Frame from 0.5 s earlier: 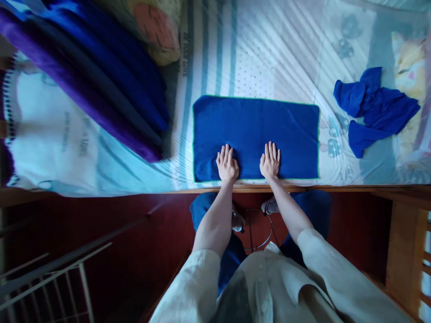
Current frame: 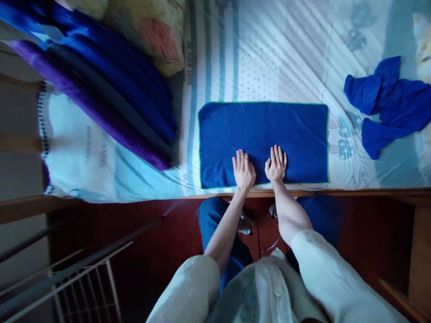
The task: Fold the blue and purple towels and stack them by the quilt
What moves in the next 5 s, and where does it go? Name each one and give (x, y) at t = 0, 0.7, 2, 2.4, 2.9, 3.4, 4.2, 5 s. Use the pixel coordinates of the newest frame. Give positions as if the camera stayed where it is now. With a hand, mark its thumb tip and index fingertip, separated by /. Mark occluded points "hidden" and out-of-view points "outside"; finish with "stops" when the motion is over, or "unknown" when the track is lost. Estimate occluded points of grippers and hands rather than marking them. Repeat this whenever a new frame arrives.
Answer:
left hand: (252, 163)/(250, 151) (209, 162)/(214, 152) (218, 105)/(218, 96) (213, 100)/(209, 99) (228, 118)/(221, 107) (250, 157)/(249, 145) stops
right hand: (270, 159)/(270, 146) (270, 159)/(270, 146) (269, 159)/(270, 148) (269, 160)/(270, 148) (269, 160)/(270, 147) (270, 160)/(270, 147) (264, 153)/(263, 140) (255, 137)/(252, 123)

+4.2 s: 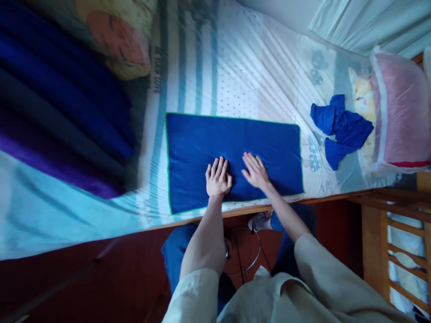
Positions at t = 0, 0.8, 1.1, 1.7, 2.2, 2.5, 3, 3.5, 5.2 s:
left hand: (228, 173)/(228, 157) (229, 173)/(227, 157) (228, 173)/(227, 157) (228, 173)/(227, 158) (228, 173)/(227, 159) (229, 173)/(226, 159) (256, 208)/(253, 202) (249, 198)/(250, 202) unknown
right hand: (245, 168)/(243, 155) (235, 152)/(232, 138) (273, 134)/(276, 122) (291, 126)/(293, 118) (242, 121)/(246, 118) (238, 120)/(244, 120) (242, 123)/(244, 118) (240, 122)/(244, 118) outside

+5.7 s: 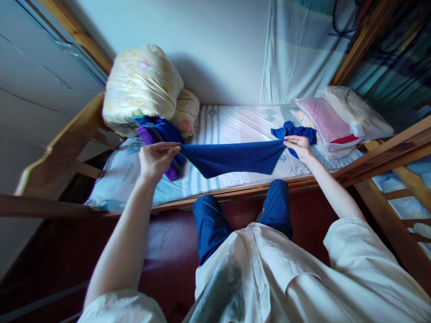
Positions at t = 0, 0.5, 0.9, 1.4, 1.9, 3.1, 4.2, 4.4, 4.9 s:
blue towel with green trim: (232, 157) (235, 166) (231, 137) (236, 161) (236, 165) (237, 169) (236, 172) stops
right hand: (281, 142)/(283, 138) (274, 151)/(276, 149) (266, 133)/(267, 132) (263, 171)/(262, 171) (264, 177)/(262, 177) (261, 179)/(263, 180) (254, 157)/(254, 154) (255, 156)/(253, 153) (255, 152)/(254, 153)

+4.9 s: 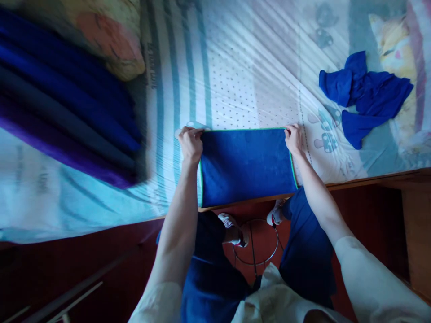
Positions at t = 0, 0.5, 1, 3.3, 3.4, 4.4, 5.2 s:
left hand: (199, 132)/(203, 129) (201, 139)/(200, 135) (228, 145)/(220, 130) (205, 203)/(198, 203) (204, 204)/(201, 200) (203, 183)/(200, 180) (200, 183)/(200, 182)
right hand: (284, 128)/(281, 127) (279, 130)/(281, 128) (254, 143)/(256, 128) (294, 186)/(297, 186) (294, 186)/(296, 186) (292, 166)/(292, 165) (293, 170)/(293, 168)

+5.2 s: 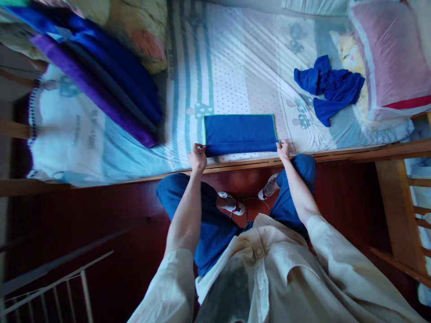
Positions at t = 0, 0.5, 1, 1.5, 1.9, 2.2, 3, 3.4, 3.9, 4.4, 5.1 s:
blue towel with green trim: (240, 135) (240, 139) (240, 139) (240, 138) (240, 138) (240, 141) (240, 141) (241, 144) stops
left hand: (203, 146)/(203, 146) (207, 153)/(205, 153) (207, 153)/(206, 149) (214, 161)/(216, 150) (211, 159)/(215, 151) (210, 163)/(215, 155) (206, 157)/(208, 155) (206, 157)/(207, 155) (205, 157)/(205, 156) (217, 162)/(217, 151) (211, 165)/(216, 156)
right hand: (276, 142)/(276, 142) (276, 145)/(276, 144) (277, 144)/(277, 141) (271, 154)/(267, 146) (275, 149)/(270, 145) (277, 151)/(272, 149) (276, 146)/(275, 147) (278, 147)/(277, 149) (278, 147)/(277, 149) (271, 152)/(267, 145) (276, 152)/(270, 148)

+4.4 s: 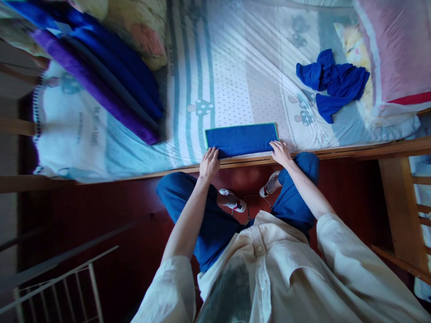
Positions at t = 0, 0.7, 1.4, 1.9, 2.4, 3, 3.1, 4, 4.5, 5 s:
left hand: (218, 159)/(219, 148) (212, 163)/(217, 153) (208, 152)/(209, 152) (207, 154)/(206, 151) (216, 159)/(216, 146) (213, 161)/(217, 150) (213, 162)/(218, 151) (208, 149)/(206, 148) (225, 151)/(224, 156) (218, 138)/(216, 146)
right hand: (273, 150)/(268, 142) (278, 149)/(271, 145) (276, 140)/(277, 141) (279, 142)/(279, 142) (275, 148)/(271, 139) (278, 148)/(272, 144) (278, 148)/(272, 146) (276, 140)/(277, 142) (276, 142)/(272, 137) (274, 151)/(270, 139)

